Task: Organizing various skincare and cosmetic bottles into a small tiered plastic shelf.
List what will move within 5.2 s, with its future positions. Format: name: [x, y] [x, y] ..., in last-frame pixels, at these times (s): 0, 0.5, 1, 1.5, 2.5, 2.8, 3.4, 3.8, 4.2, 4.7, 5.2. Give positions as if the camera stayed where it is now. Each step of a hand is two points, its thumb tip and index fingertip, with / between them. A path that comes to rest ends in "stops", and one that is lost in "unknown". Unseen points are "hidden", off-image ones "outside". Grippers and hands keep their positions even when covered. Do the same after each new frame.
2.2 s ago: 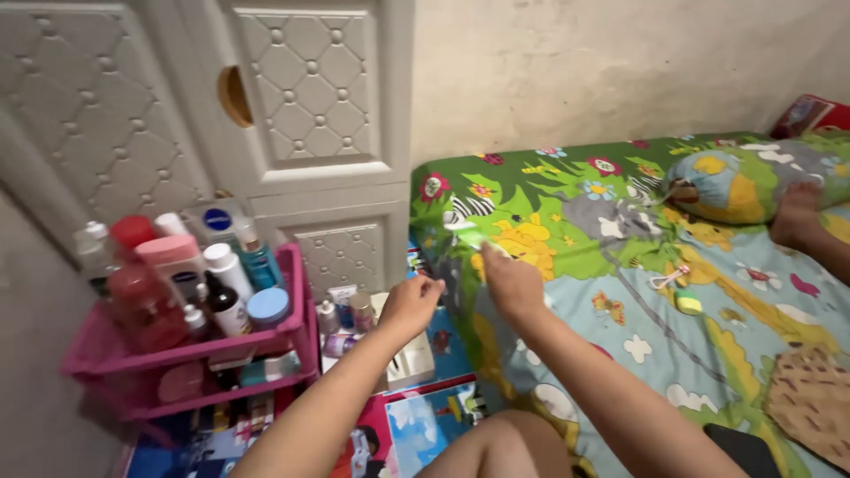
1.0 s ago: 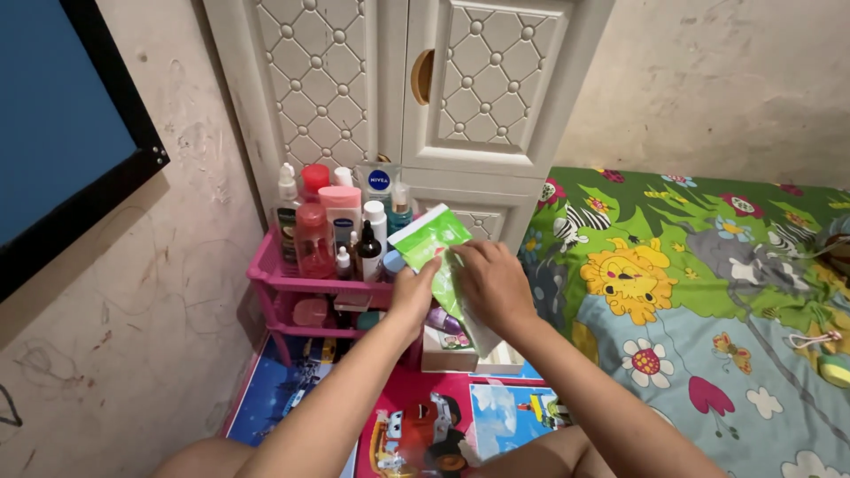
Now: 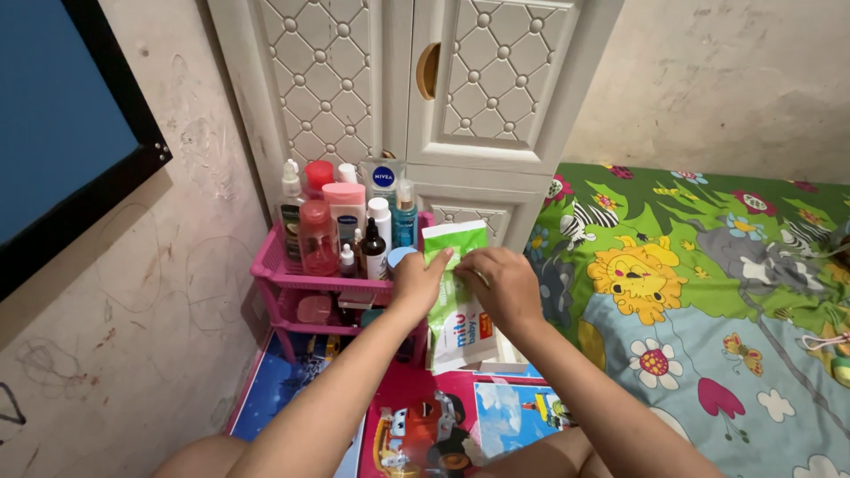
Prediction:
green and white baby wipes pack: [460, 295] [435, 260] [441, 268] [446, 272] [448, 273] [456, 270] [461, 268] [464, 269] [452, 271] [479, 277] [497, 273]
white wet wipe: hidden hidden hidden hidden [458, 256] [474, 251] [486, 258] [485, 259] [530, 259] [528, 307] [530, 310]
left hand: [452, 252]/[438, 270] [416, 220]/[412, 229] [431, 227]/[421, 245] [445, 242]/[435, 242] [437, 261]/[428, 251] [442, 256]/[433, 248] [457, 256]/[442, 249] [451, 258]/[441, 252] [447, 259]/[439, 252] [471, 243]/[474, 252] [496, 258]/[487, 252]
right hand: [461, 273]/[463, 269] [453, 292]/[456, 285] [444, 266]/[456, 260] [458, 253]/[458, 258] [477, 247]/[472, 254] [510, 237]/[500, 240] [473, 264]/[483, 251] [503, 251]/[494, 257] [561, 238]/[545, 230] [503, 267]/[504, 281] [515, 272]/[509, 278]

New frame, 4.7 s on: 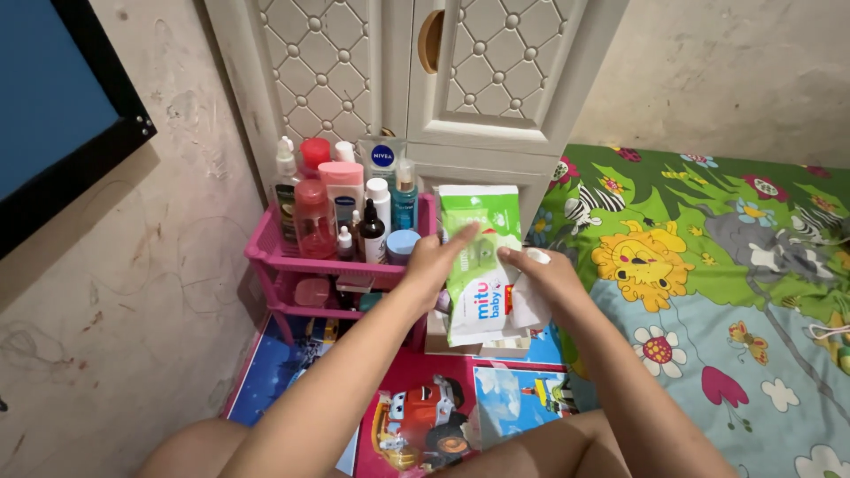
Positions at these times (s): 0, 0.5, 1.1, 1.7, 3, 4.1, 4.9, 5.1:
green and white baby wipes pack: [481, 263] [496, 260] [671, 296] [734, 350] [744, 358] stops
white wet wipe: [531, 295] [533, 298] [645, 341] [696, 346] [515, 254] [481, 261] [478, 271] [480, 275]
left hand: [473, 229]/[477, 239] [499, 244]/[490, 238] [511, 264]/[497, 259] [519, 277]/[505, 270] [499, 240]/[486, 242] [471, 240]/[467, 241] [471, 243]/[469, 257] [475, 264]/[467, 267]
right hand: [506, 254]/[507, 268] [518, 259]/[512, 265] [679, 308]/[673, 312] [719, 340]/[718, 341] [527, 249]/[517, 243] [477, 248]/[470, 241] [488, 256]/[481, 248] [499, 258]/[490, 249]

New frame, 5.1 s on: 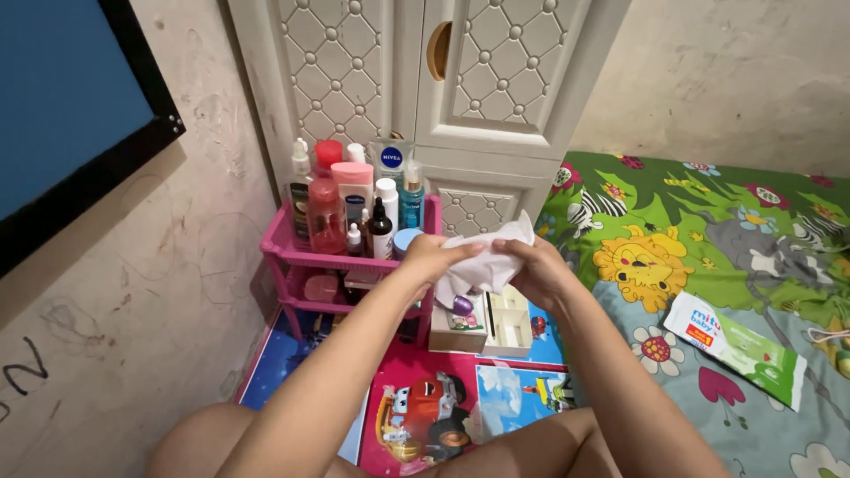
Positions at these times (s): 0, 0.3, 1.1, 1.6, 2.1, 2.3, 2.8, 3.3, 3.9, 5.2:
white wet wipe: [483, 260] [482, 261] [441, 242] [484, 260] [488, 260] [486, 262] [453, 244] [377, 257] [374, 258] [405, 276]
white wet wipe: hidden hidden [544, 262] [674, 311] [695, 327] [707, 329] stops
round jar with light blue lid: [406, 242] [406, 242] [406, 242] [406, 242] [406, 242] [406, 242] [406, 242] [415, 241] [428, 227] [484, 360]
left hand: [480, 249]/[472, 254] [462, 234]/[459, 233] [436, 217]/[432, 216] [479, 238]/[483, 241] [484, 240]/[489, 240] [484, 240]/[488, 243] [449, 226]/[455, 224] [376, 240]/[370, 226] [372, 238]/[373, 233] [400, 251]/[401, 248]
right hand: [502, 244]/[493, 237] [513, 247]/[503, 233] [555, 257]/[551, 246] [688, 303]/[692, 305] [701, 335]/[725, 325] [689, 347]/[714, 338] [472, 243]/[469, 231] [420, 240]/[421, 227] [416, 242]/[438, 217] [477, 375]/[489, 348]

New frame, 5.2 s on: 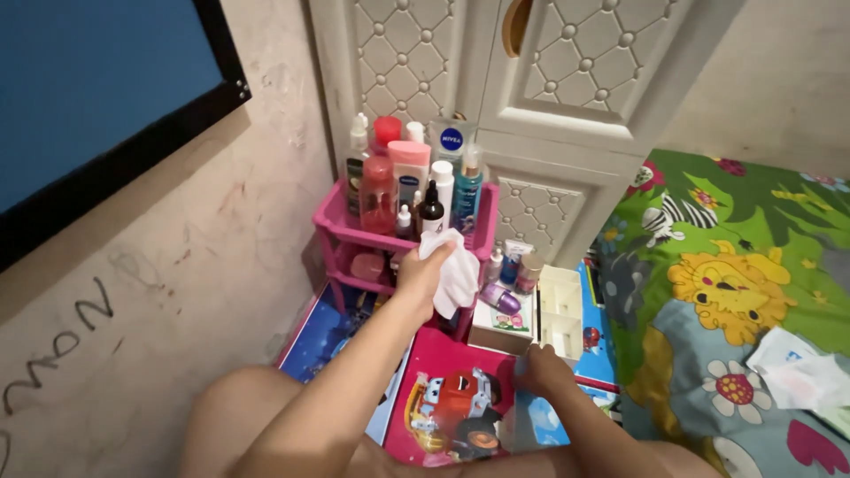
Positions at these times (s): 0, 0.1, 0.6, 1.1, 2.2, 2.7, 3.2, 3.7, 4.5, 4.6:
white wet wipe: [453, 271] [452, 271] [442, 272] [452, 267] [435, 250] [437, 257] [436, 257] [436, 260] [429, 256] [428, 257]
teal spray bottle: [466, 193] [466, 193] [466, 193] [466, 193] [466, 193] [484, 201] [518, 192] [557, 277] [524, 358] [524, 357]
left hand: [452, 244]/[453, 241] [450, 244]/[451, 241] [438, 246]/[441, 243] [453, 252]/[453, 242] [427, 236]/[434, 233] [429, 249]/[437, 239] [430, 249]/[438, 244] [429, 256]/[437, 242] [424, 255]/[429, 247] [422, 255]/[428, 247]
right hand: [514, 382]/[531, 355] [512, 381]/[529, 355] [519, 374]/[538, 343] [513, 290]/[524, 283] [451, 203]/[507, 166] [486, 179]/[497, 171] [536, 173]/[549, 167] [581, 264]/[586, 259] [517, 350]/[541, 343] [517, 352]/[541, 344]

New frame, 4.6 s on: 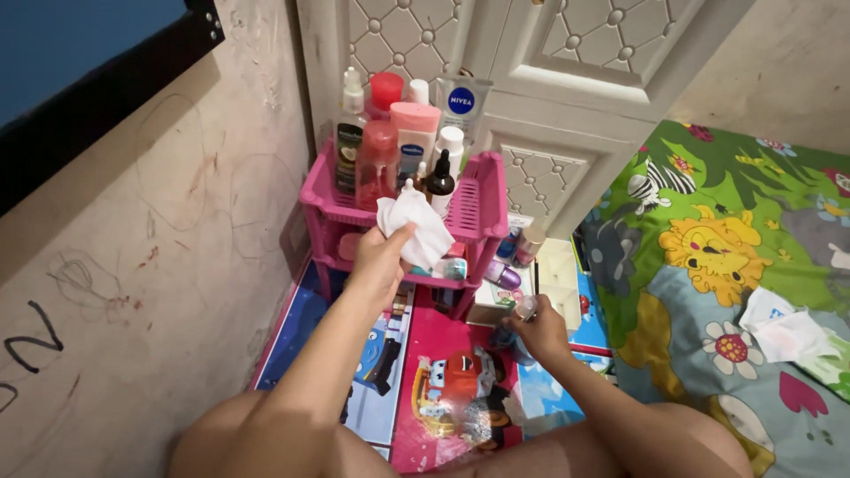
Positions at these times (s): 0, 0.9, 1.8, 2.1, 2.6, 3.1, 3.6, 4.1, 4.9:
white wet wipe: [417, 226] [390, 227] [409, 215] [423, 218] [449, 235] [447, 243] [410, 238] [390, 236] [392, 230]
dark brown dropper bottle: [440, 182] [440, 182] [443, 175] [478, 171] [532, 285] [523, 340] [518, 349] stops
left hand: [411, 224]/[416, 215] [384, 222]/[392, 214] [403, 210]/[406, 207] [418, 211]/[423, 202] [443, 229]/[447, 225] [442, 236]/[445, 226] [403, 234]/[407, 222] [383, 230]/[387, 220] [387, 227]/[391, 216]
right hand: [505, 319]/[527, 309] [429, 193]/[460, 158] [439, 192]/[463, 163] [469, 181]/[501, 151] [516, 287]/[533, 267] [509, 346]/[531, 325] [507, 351]/[530, 326] [504, 206]/[526, 189] [435, 171]/[465, 127]

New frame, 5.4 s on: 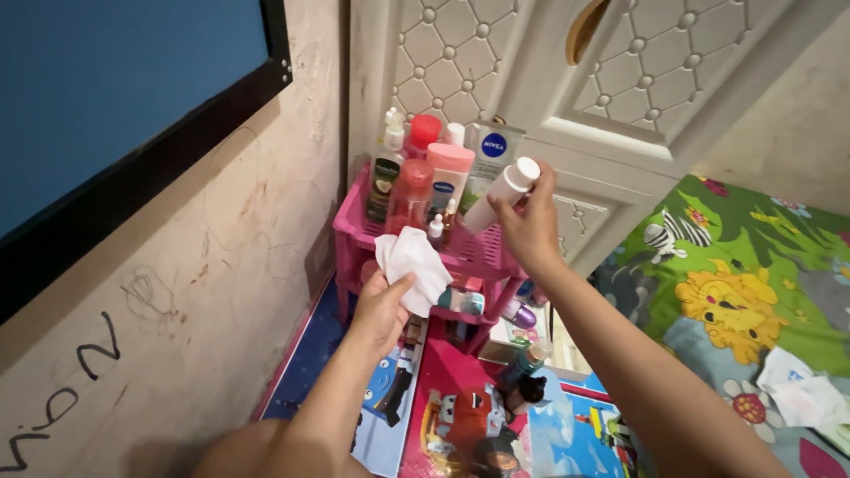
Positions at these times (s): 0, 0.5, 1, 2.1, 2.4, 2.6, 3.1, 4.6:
white wet wipe: [414, 270] [421, 282] [421, 287] [419, 288] [414, 282] [413, 282] [412, 274] [496, 330]
white cylindrical bottle: [501, 195] [544, 262] [512, 362] [496, 377] stops
pair of small serum dropper bottles: [440, 226] [440, 226] [440, 226] [440, 226] [440, 226] [440, 226] [435, 228] [583, 335]
left hand: [412, 273]/[415, 256] [417, 286]/[420, 270] [419, 291]/[420, 273] [414, 291]/[417, 275] [410, 285]/[413, 270] [406, 283]/[409, 269] [405, 277]/[409, 263] [488, 323]/[494, 306]
right hand: [494, 197]/[531, 162] [537, 261]/[577, 225] [507, 368]/[529, 331] [502, 378]/[509, 343] [485, 302]/[505, 281] [450, 247]/[466, 211] [427, 234]/[438, 216] [582, 332]/[597, 324]

